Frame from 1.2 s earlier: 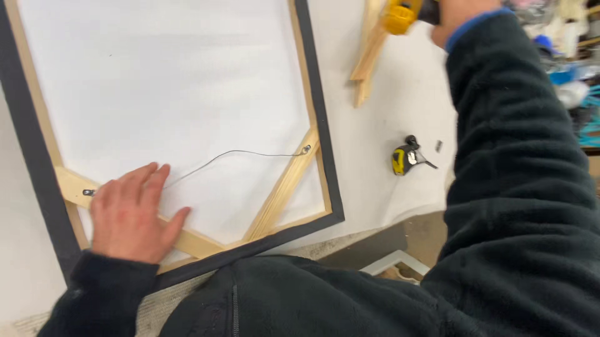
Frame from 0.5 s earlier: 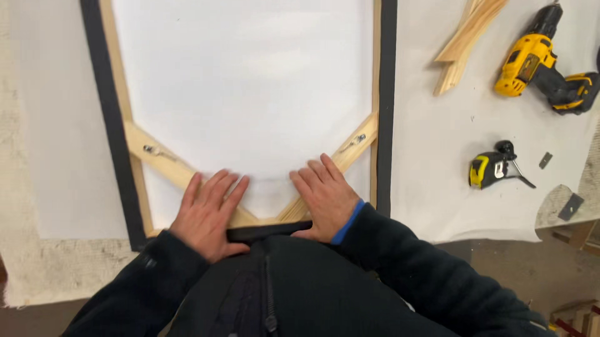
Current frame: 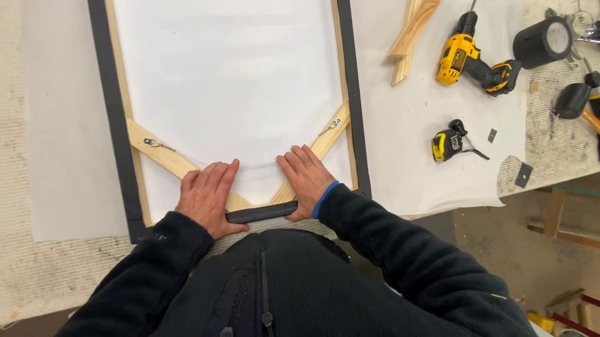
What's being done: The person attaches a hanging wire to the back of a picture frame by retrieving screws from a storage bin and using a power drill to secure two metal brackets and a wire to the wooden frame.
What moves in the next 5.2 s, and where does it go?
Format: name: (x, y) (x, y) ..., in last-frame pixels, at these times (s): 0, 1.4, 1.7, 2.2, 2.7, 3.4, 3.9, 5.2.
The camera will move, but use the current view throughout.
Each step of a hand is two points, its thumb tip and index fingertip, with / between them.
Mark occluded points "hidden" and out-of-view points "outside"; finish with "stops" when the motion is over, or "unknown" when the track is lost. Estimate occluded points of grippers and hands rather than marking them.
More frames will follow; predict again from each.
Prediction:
left hand: (248, 229)/(240, 163) (247, 226)/(234, 163) (245, 225)/(231, 163) (242, 227)/(228, 178) (244, 228)/(230, 185) (264, 226)/(250, 194) (261, 226)/(248, 197) (264, 230)/(251, 202)
right hand: (290, 216)/(279, 157) (291, 217)/(282, 156) (289, 216)/(279, 157) (287, 216)/(277, 158) (284, 222)/(273, 159) (268, 219)/(257, 171) stops

